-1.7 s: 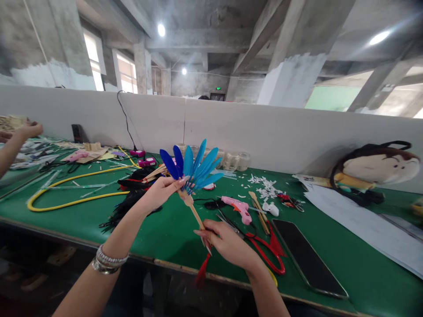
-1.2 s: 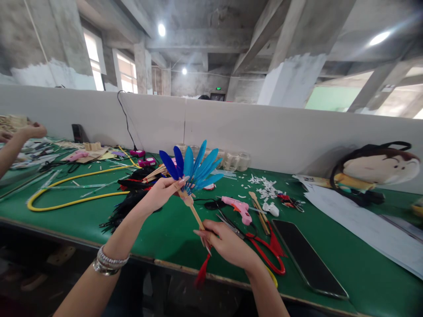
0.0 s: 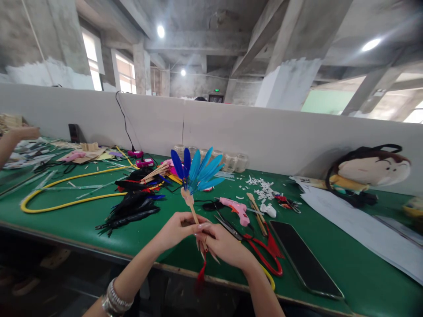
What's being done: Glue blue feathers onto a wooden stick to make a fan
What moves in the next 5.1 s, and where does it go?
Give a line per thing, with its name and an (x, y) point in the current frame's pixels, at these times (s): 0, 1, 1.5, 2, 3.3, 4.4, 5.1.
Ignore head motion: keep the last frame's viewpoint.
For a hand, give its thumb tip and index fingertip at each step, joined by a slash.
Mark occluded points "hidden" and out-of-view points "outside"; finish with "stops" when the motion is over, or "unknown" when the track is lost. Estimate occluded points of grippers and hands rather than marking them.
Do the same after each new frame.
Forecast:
pink hot glue gun: (236, 208) (235, 207) (242, 193) (252, 187) (219, 195) (219, 195) (214, 200)
left hand: (205, 226)/(209, 223) (192, 231)/(200, 227) (189, 230)/(196, 229) (189, 226)/(189, 227) (192, 231)/(191, 230) stops
right hand: (197, 233)/(197, 245) (234, 211)/(244, 215) (239, 200)/(244, 210) (243, 201)/(249, 198) (223, 207)/(232, 199) (224, 207)/(232, 199) (222, 209)/(226, 204)

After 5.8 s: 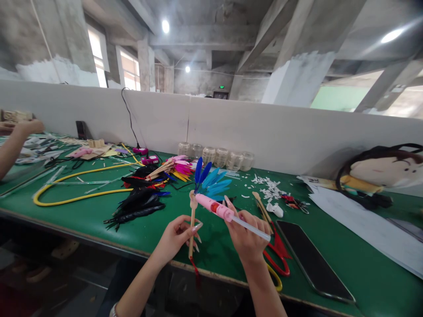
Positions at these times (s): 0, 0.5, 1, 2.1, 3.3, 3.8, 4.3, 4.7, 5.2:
blue feather fan on a wooden stick: (194, 200) (190, 199) (176, 194) (183, 192) (205, 187) (216, 177) (220, 174) (227, 171) (238, 172)
pink hot glue gun: (217, 208) (257, 187) (248, 194) (251, 209) stops
dark blue feather: hidden hidden hidden hidden (168, 175) (187, 181) (204, 192) (201, 195) (203, 197)
left hand: (198, 227)/(198, 224) (196, 222)/(196, 221) (185, 213)/(188, 212) (192, 214)/(192, 217) (169, 177)/(167, 177) (186, 171)/(186, 170) (202, 182)/(202, 182) (197, 184)/(200, 184) (197, 188)/(202, 187)
right hand: (230, 213)/(228, 208) (249, 197)/(249, 203) (243, 201)/(249, 201) (211, 231)/(207, 225) (222, 218)/(224, 236) (214, 212)/(215, 225) (213, 214)/(214, 220) (213, 213)/(220, 222) (219, 213)/(227, 222)

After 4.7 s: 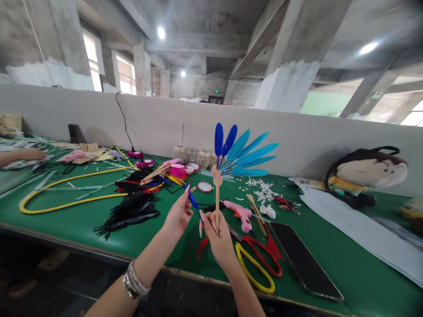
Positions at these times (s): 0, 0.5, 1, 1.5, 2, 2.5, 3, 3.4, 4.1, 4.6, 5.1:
blue feather fan on a wooden stick: (217, 175) (227, 175) (218, 174) (225, 174) (221, 174) (210, 176) (225, 174) (211, 177) (221, 175) (198, 181) (209, 179)
dark blue feather: (192, 199) (194, 201) (194, 194) (188, 193) (180, 190) (190, 193) (177, 189) (190, 196) (174, 191) (179, 192) (184, 198)
left hand: (189, 188)/(192, 188) (189, 192)/(194, 191) (205, 203)/(200, 211) (200, 203)/(199, 204) (190, 197)/(189, 199) (199, 206)/(199, 209) (190, 197)/(190, 200) (199, 206)/(194, 215) (185, 197)/(181, 207) (187, 201)/(185, 210) (194, 205)/(192, 215)
right hand: (203, 217)/(210, 225) (209, 216)/(217, 225) (204, 219)/(210, 226) (206, 218)/(215, 225) (208, 217)/(216, 226) (200, 218)/(204, 226) (209, 218)/(217, 226) (200, 220)/(203, 226) (207, 217)/(213, 226) (195, 222)/(201, 228) (197, 222)/(201, 229)

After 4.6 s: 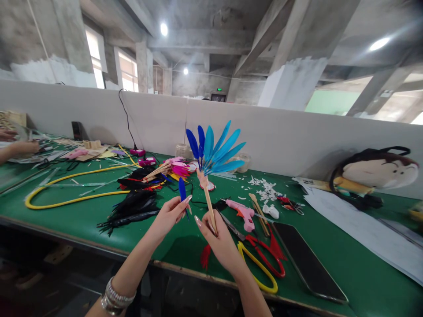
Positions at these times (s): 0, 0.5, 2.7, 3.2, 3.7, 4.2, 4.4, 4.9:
blue feather fan on a wooden stick: (202, 179) (214, 177) (254, 169) (232, 171) (199, 187) (196, 191) (194, 192) (193, 192)
dark blue feather: (182, 190) (188, 196) hidden (180, 204) (157, 157) (154, 160) stops
right hand: (199, 220)/(205, 227) (201, 221)/(205, 228) (243, 206)/(233, 213) (230, 208)/(222, 220) (220, 222)/(223, 239) (222, 224)/(225, 240) stops

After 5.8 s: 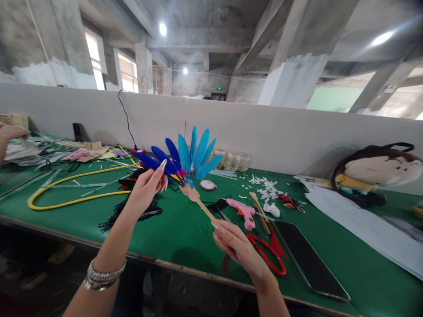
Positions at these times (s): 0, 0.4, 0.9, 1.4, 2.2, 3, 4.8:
blue feather fan on a wooden stick: (190, 192) (188, 195) (188, 194) (188, 196) (187, 197) (187, 194) (189, 201)
pink hot glue gun: (244, 209) (244, 209) (244, 209) (244, 209) (244, 209) (244, 209) (252, 196)
dark blue feather: (151, 163) (148, 171) (150, 168) (153, 169) (156, 170) (157, 168) (178, 172)
left hand: (164, 167)/(164, 184) (176, 179)/(175, 191) (178, 179)/(175, 192) (179, 181)/(177, 193) (179, 181)/(178, 190) (207, 219)/(212, 218) (197, 227)/(198, 232)
right hand: (216, 225)/(219, 239) (216, 227)/(219, 240) (212, 228)/(221, 242) (210, 229)/(220, 245) (210, 230)/(211, 242) (208, 222)/(200, 231) (247, 200)/(254, 202)

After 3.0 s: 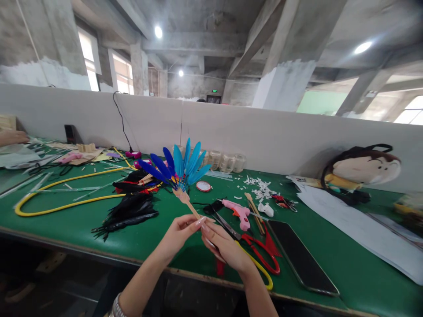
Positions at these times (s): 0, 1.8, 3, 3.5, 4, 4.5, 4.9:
blue feather fan on a wooden stick: (182, 196) (184, 203) (197, 205) stops
pink hot glue gun: (238, 210) (246, 197) (226, 192) (225, 192) (224, 193) (224, 194) (224, 198)
dark blue feather: (153, 171) (174, 174) (197, 170) stops
left hand: (203, 221)/(207, 220) (193, 229)/(194, 234) (197, 234)/(202, 234) stops
right hand: (203, 224)/(196, 233) (241, 201)/(248, 202) (233, 206)/(241, 196) (232, 205)/(239, 195) (232, 206)/(238, 195) stops

